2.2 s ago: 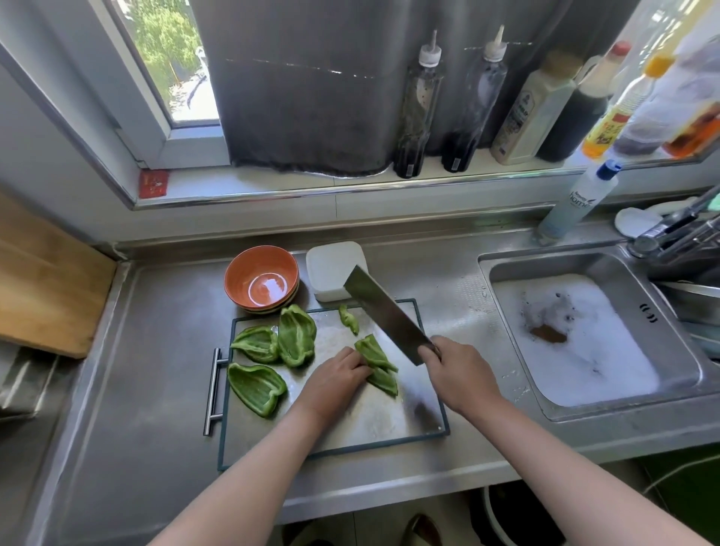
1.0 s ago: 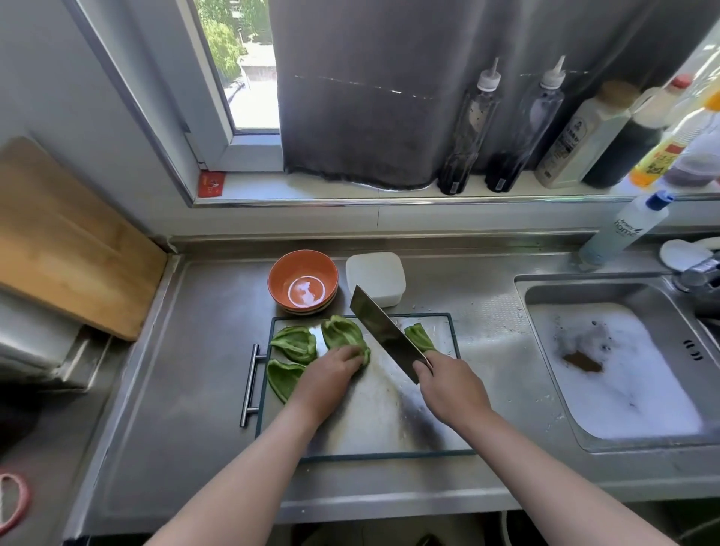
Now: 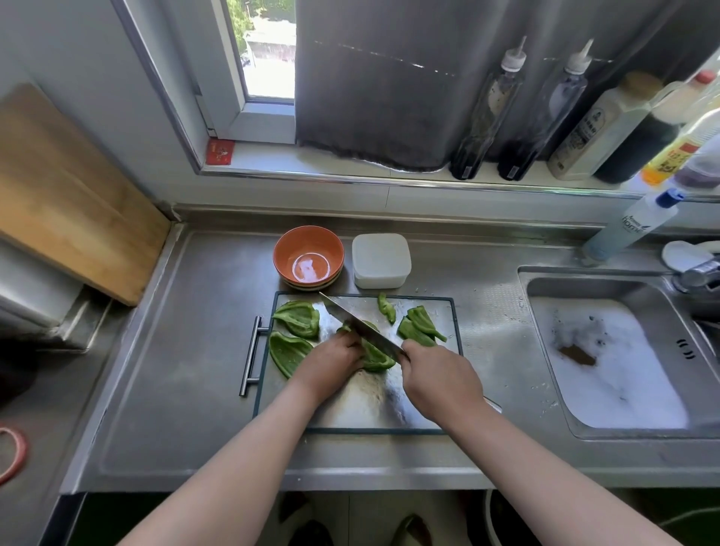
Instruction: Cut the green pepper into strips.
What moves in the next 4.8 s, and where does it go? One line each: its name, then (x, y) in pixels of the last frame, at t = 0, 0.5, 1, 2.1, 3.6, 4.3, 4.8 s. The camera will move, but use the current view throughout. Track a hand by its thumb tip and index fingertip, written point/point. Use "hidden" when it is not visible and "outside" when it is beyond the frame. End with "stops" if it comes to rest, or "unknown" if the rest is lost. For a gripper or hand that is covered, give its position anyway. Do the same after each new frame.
steel cleaver: (369, 333) (369, 338) (376, 337) (381, 328) (370, 346) (380, 359) (364, 346)
broad green pepper piece: (371, 350) (372, 349) (372, 357) (366, 354) (352, 355) (352, 361) (349, 363)
left hand: (362, 369)/(361, 360) (365, 361)/(364, 353) (364, 361)/(362, 357) (333, 348)/(348, 343) (332, 367)/(348, 358) (324, 370)/(342, 368) (324, 378)/(345, 371)
right hand: (405, 351)/(409, 364) (419, 361)/(412, 363) (422, 358)/(418, 365) (411, 343)/(418, 361) (407, 364)/(410, 368) (422, 382)/(418, 389) (393, 371)/(391, 380)

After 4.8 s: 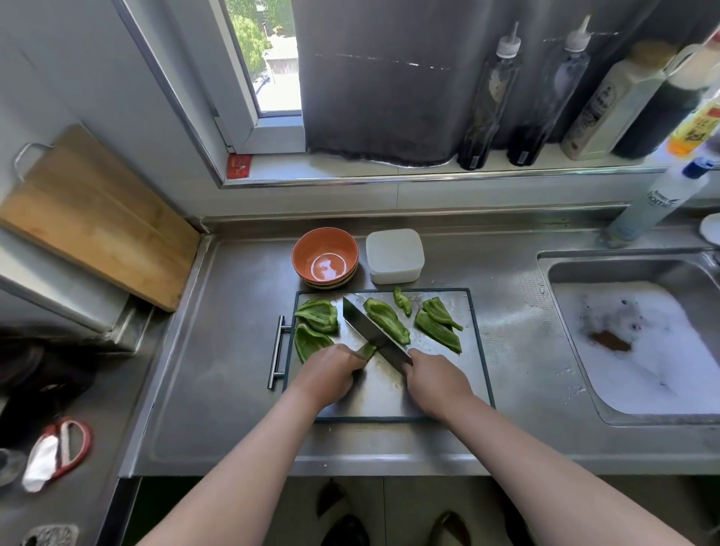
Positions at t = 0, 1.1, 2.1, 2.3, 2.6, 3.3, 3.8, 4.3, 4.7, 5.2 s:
steel cleaver: (379, 338) (420, 308) (392, 314) (393, 322) (396, 329) (390, 316) (412, 296) (398, 309) (409, 331) (424, 308)
broad green pepper piece: (364, 353) hidden (353, 367) stops
green pepper strip: (388, 320) (383, 302) (368, 320) (370, 323) (374, 320) (369, 331) (363, 307) (351, 329) stops
left hand: (343, 370)/(364, 363) (374, 324)/(385, 306) (360, 331)/(362, 335) (363, 336)/(365, 338) (365, 335)/(366, 336) (354, 332)/(360, 318) (360, 313)/(362, 315) (340, 340)/(346, 339) (375, 309)/(377, 292) (340, 278)/(341, 276)
right hand: (408, 360)/(407, 369) (447, 329)/(451, 346) (425, 332)/(427, 342) (427, 337)/(431, 347) (436, 345)/(434, 350) (420, 335)/(420, 347) (441, 313)/(444, 327) (432, 324)/(432, 338) (448, 348)/(434, 335) (461, 328)/(443, 318)

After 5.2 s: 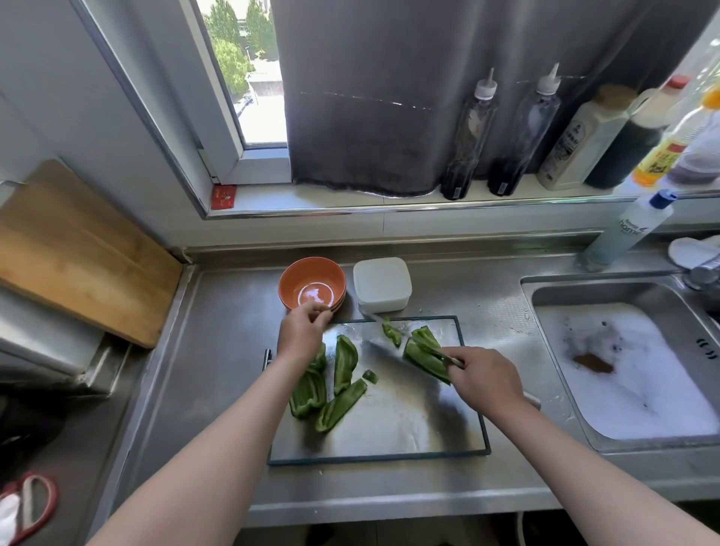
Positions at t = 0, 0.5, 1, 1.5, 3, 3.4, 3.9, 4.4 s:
steel cleaver: (414, 340) (411, 318) (407, 318) (380, 340) (341, 333) (329, 339) (359, 331) (399, 370)
broad green pepper piece: (341, 405) (341, 405) (341, 405) (348, 399) hidden (376, 357) stops
short green pepper piece: (318, 358) (318, 358) (318, 358) (318, 358) (318, 358) (305, 349) (319, 334) (382, 417)
left hand: (328, 312)/(329, 309) (366, 369)/(375, 369) (376, 332)/(379, 314) (348, 393)/(328, 388) (285, 337)/(280, 329) (303, 345)/(290, 350) (303, 334)/(317, 320) (363, 406)/(359, 400)
right hand: (451, 360)/(433, 351) (443, 350)/(435, 357) (438, 351)/(436, 362) (414, 369)/(421, 386) (372, 359)/(372, 375) (356, 367)/(355, 381) (385, 361)/(381, 379) (435, 393)/(440, 415)

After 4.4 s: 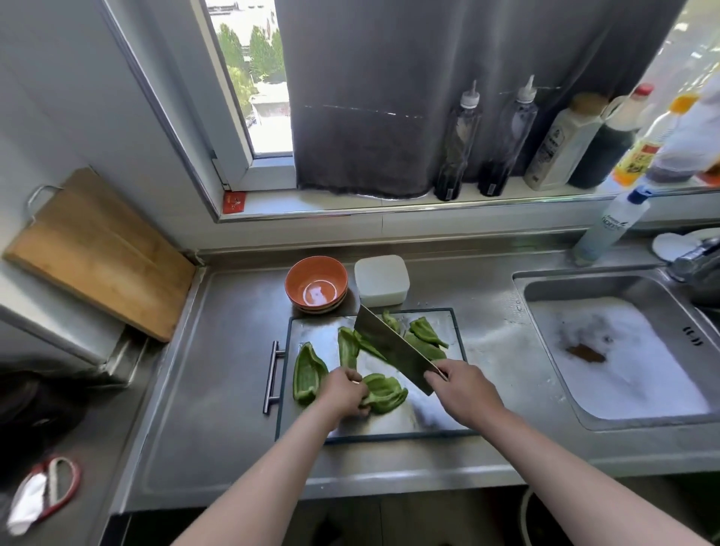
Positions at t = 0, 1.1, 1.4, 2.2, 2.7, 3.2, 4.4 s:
steel cleaver: (397, 350) (413, 391) (420, 396) (408, 378) (411, 347) (415, 338) (424, 332)
short green pepper piece: (382, 393) (399, 387) (401, 389) (402, 392) (393, 397) (316, 338) (316, 338)
left hand: (365, 388)/(361, 382) (377, 426)/(391, 411) (384, 402)/(395, 391) (382, 396)/(405, 384) (382, 392)/(390, 380) (350, 303)/(359, 299) (385, 383)/(388, 373)
right hand: (430, 370)/(436, 390) (452, 407)/(444, 400) (460, 406)/(448, 396) (447, 391)/(447, 403) (445, 362)/(453, 383) (459, 357)/(443, 341) (460, 362)/(444, 361)

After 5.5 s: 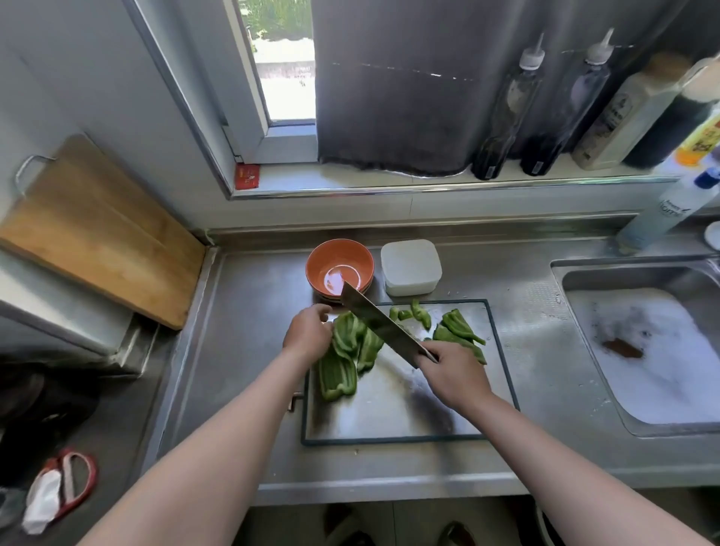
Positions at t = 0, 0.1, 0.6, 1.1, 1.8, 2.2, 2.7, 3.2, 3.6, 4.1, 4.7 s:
steel cleaver: (386, 326) (380, 328) (364, 347) (349, 378) (349, 383) (357, 388) (360, 375) (342, 385) (345, 399) (352, 398) (333, 374)
long green pepper piece: (336, 375) (336, 375) (352, 394) (357, 396) (362, 397) (364, 394) (364, 411) (358, 406) (347, 397) stops
left hand: (328, 323)/(327, 310) (315, 336)/(319, 318) (338, 375)/(329, 357) (351, 426)/(357, 412) (359, 419)/(354, 414) (359, 428)/(357, 415) (355, 416)/(358, 404) (351, 421)/(358, 414) (344, 418)/(347, 413) (350, 413)/(349, 406) (347, 419)/(354, 410)
right hand: (417, 353)/(410, 366) (411, 351)/(407, 368) (402, 371)/(398, 384) (389, 396)/(377, 391) (414, 414)/(394, 403) (407, 411)/(401, 415) (397, 388)/(399, 398) (388, 403)/(372, 390) (400, 422)/(380, 406) (418, 425)/(391, 408) (376, 395)/(366, 395)

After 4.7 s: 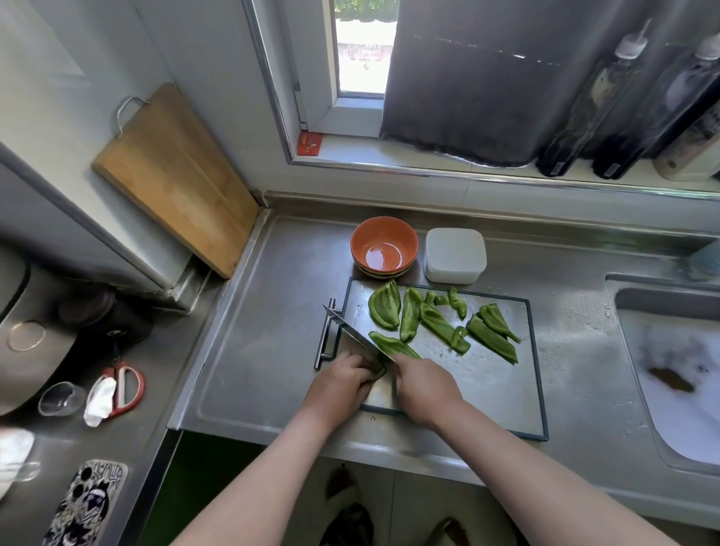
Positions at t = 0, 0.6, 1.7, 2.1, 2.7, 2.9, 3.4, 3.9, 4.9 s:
steel cleaver: (363, 341) (442, 315) (460, 366) (465, 378) (459, 365) (458, 363) (469, 356) (491, 316) (445, 301)
long green pepper piece: (375, 369) hidden (362, 379) stops
green pepper strip: (395, 347) (414, 364) (438, 371) (442, 366) (437, 372) (432, 376) (433, 370) (446, 360) (408, 369)
left hand: (370, 387)/(378, 379) (401, 369)/(410, 362) (423, 391)/(422, 382) (433, 380)/(425, 374) (437, 385)/(432, 377) (431, 388)/(429, 378) (421, 379)/(424, 370) (451, 358)/(448, 351) (390, 357)/(382, 349)
right hand: (402, 369)/(392, 367) (472, 347)/(470, 365) (499, 389)/(483, 374) (510, 399)/(496, 389) (505, 397)/(495, 405) (499, 388)/(493, 397) (512, 385)/(516, 404) (525, 347)/(517, 361) (477, 330)/(479, 348)

